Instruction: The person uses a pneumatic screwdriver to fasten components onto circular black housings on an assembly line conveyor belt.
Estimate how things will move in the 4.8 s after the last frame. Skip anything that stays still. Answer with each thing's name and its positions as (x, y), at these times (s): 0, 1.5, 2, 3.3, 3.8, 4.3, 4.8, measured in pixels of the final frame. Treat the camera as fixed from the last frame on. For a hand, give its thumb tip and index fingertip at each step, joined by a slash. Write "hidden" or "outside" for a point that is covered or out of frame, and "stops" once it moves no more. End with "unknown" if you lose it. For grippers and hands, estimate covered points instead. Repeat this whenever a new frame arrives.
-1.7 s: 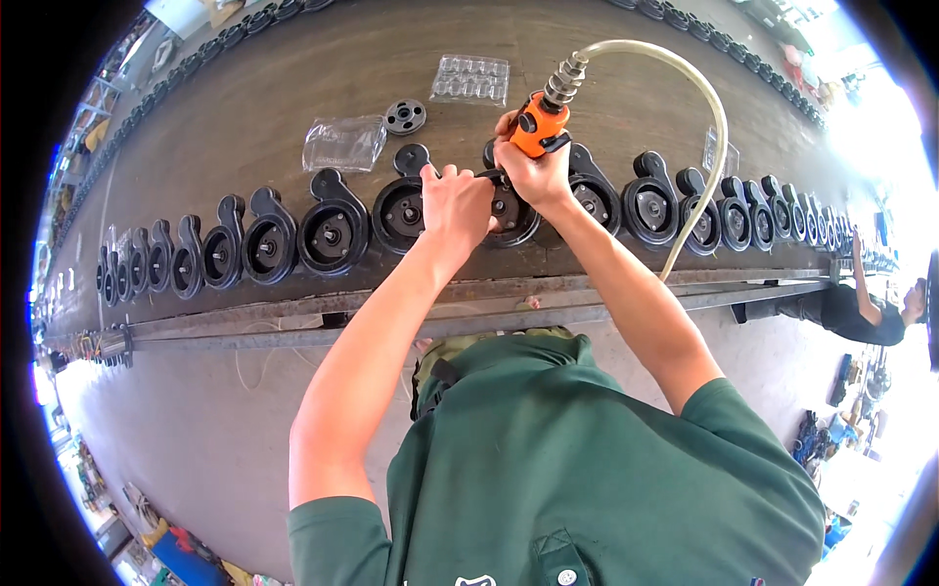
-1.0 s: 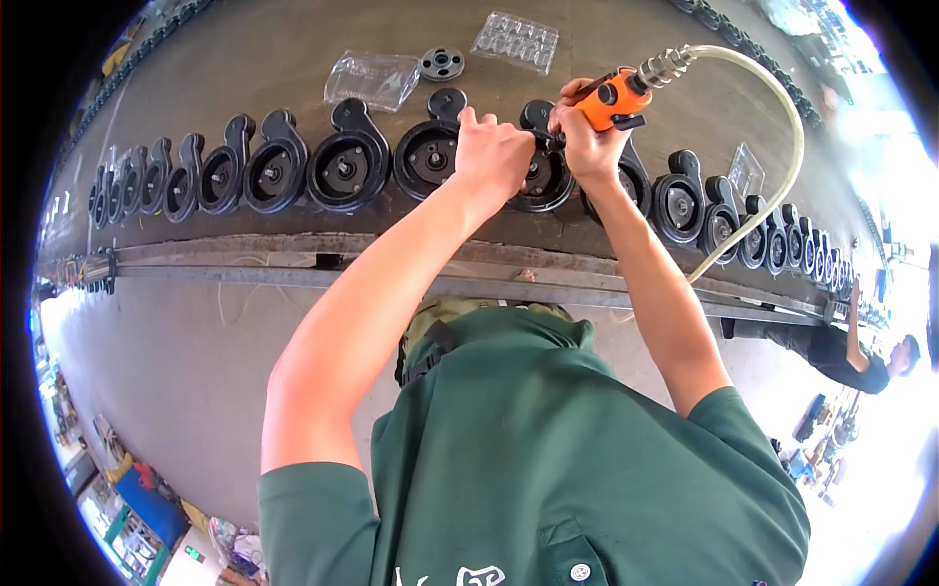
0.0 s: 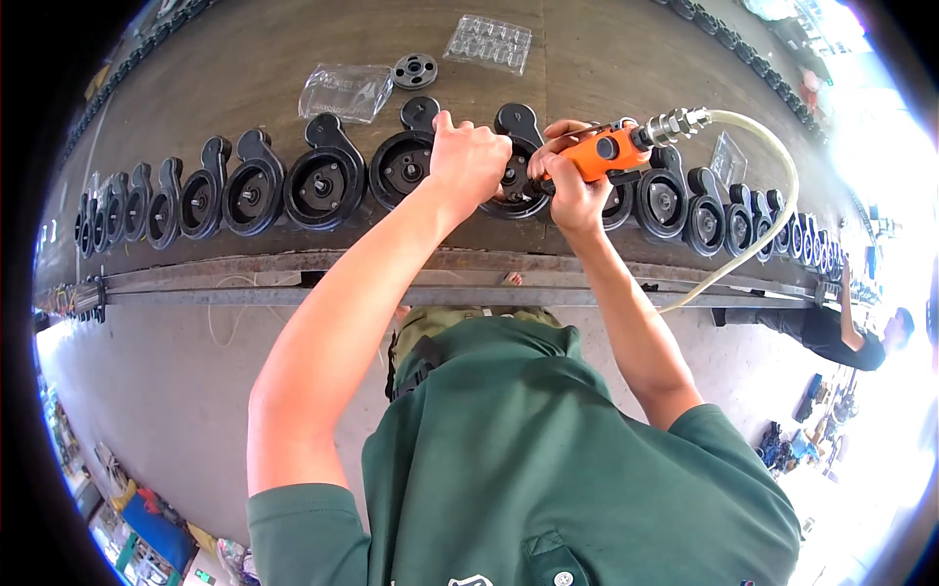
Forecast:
orange pneumatic screwdriver: (605, 152) (586, 115) (589, 106) (537, 119) (538, 111) (607, 161) (586, 182)
left hand: (492, 191)/(492, 160) (499, 182)/(505, 155) (498, 190)/(503, 199) (500, 185)/(499, 207) (500, 182)/(499, 200) (495, 184)/(504, 190) (498, 186)/(504, 193)
right hand: (551, 155)/(550, 132) (537, 124)/(540, 108) (536, 114)/(541, 97) (483, 136)/(486, 118) (487, 129)/(488, 109) (552, 161)/(554, 137) (533, 181)/(535, 160)

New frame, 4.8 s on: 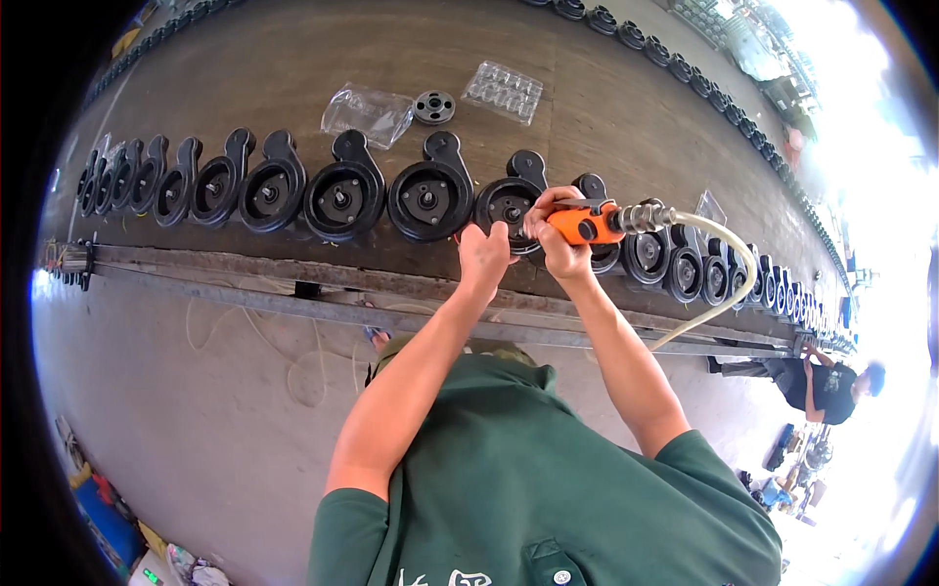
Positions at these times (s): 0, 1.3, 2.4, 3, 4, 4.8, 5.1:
orange pneumatic screwdriver: (585, 226) (695, 303) (664, 241) (672, 220) (649, 184) (674, 239) (666, 242)
left hand: (501, 224)/(505, 232) (564, 239)/(575, 217) (565, 255)/(561, 228) (565, 253)/(559, 229) (566, 248)/(561, 226) stops
right hand: (539, 220)/(543, 202) (674, 273)/(686, 263) (632, 222)/(638, 217) (638, 203)/(648, 192) (619, 183)/(621, 177) (638, 226)/(646, 215) (629, 232)/(637, 220)

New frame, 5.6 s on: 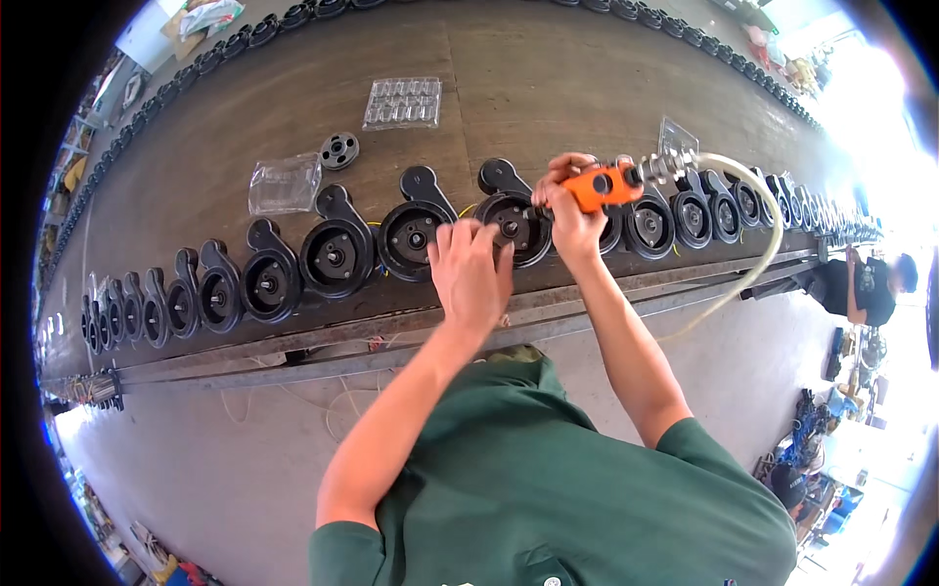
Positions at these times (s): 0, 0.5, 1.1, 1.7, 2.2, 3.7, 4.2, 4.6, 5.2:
orange pneumatic screwdriver: (603, 186) (590, 167) (594, 166) (568, 160) (562, 173) (577, 195) (601, 222) (606, 224) (601, 238)
left hand: (513, 256)/(498, 237) (513, 251)/(506, 273) (504, 239)/(507, 270) (503, 242)/(487, 232) (506, 244)/(479, 235) (498, 240)/(491, 241) (513, 248)/(490, 234) (520, 250)/(492, 236) (526, 252)/(498, 237)
right hand: (545, 184)/(552, 164) (548, 170)/(549, 151) (550, 169)/(552, 150) (520, 171)/(526, 159) (514, 187)/(508, 163) (516, 204)/(519, 181) (555, 223)/(558, 202) (559, 223)/(564, 199) (549, 231)/(559, 209)

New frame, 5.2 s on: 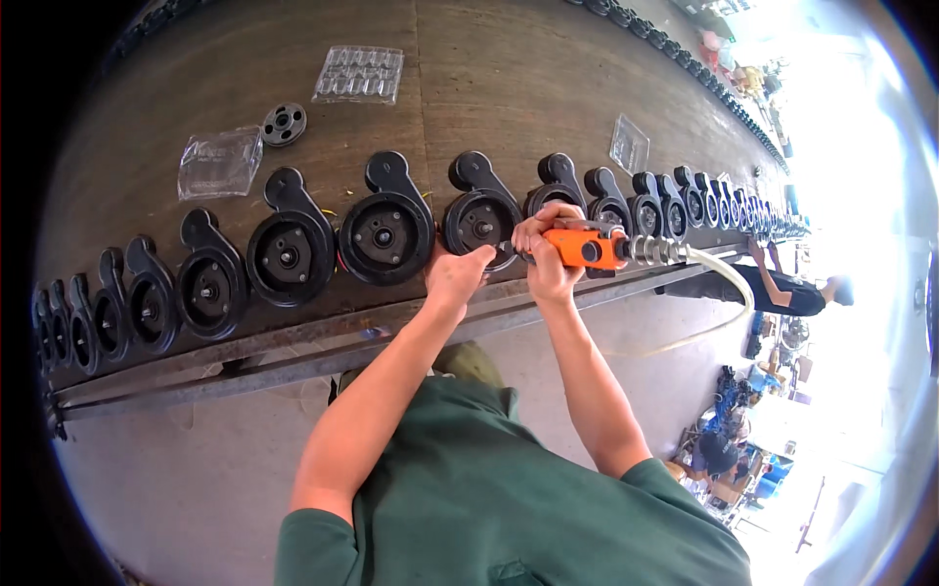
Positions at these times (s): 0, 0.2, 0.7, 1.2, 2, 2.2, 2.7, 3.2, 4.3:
orange pneumatic screwdriver: (584, 248) (586, 262) (580, 243) (673, 262) (678, 259) (674, 267) (654, 233) (634, 205) (630, 183)
left hand: (490, 249)/(458, 230) (486, 252)/(453, 231) (484, 253)/(462, 237) (510, 279)/(506, 283) (522, 232)/(536, 207) (525, 236)/(535, 197) (525, 237)/(533, 195) (527, 238)/(530, 201) (524, 237)/(521, 209)
right hand: (531, 235)/(544, 214) (530, 248)/(543, 231) (526, 237)/(537, 215) (628, 247)/(639, 228) (652, 250)/(659, 235) (647, 254)/(654, 240) (624, 223)/(631, 209) (604, 196)/(610, 182) (598, 175)/(607, 163)

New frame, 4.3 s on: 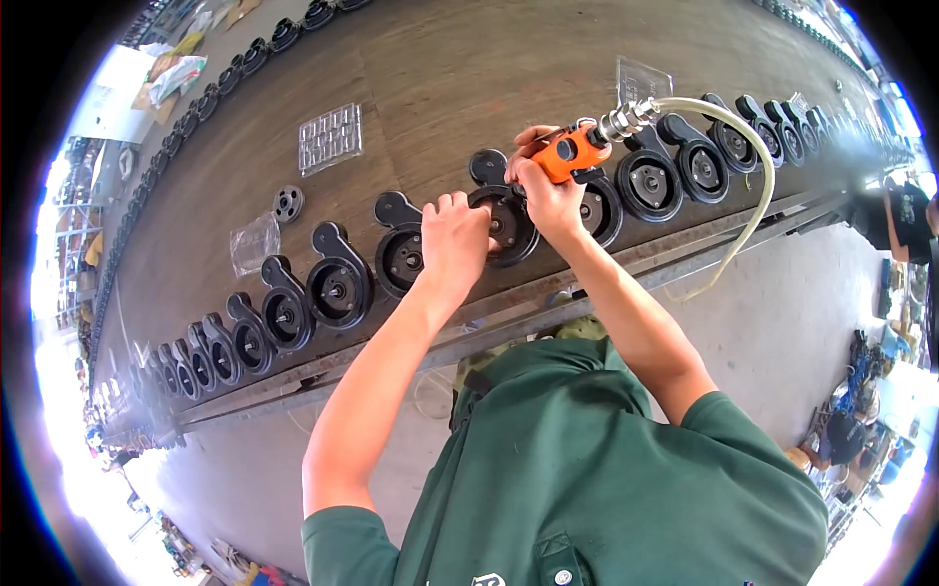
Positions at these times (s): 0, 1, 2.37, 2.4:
orange pneumatic screwdriver: (569, 152) (559, 164) (547, 196) (547, 195)
left hand: (491, 247)/(481, 218) (493, 236)/(484, 215) (522, 285)/(501, 276) (529, 289)/(506, 280)
right hand: (517, 161)/(523, 142) (505, 181)/(504, 164) (502, 216)/(499, 190) (499, 217)/(496, 190)

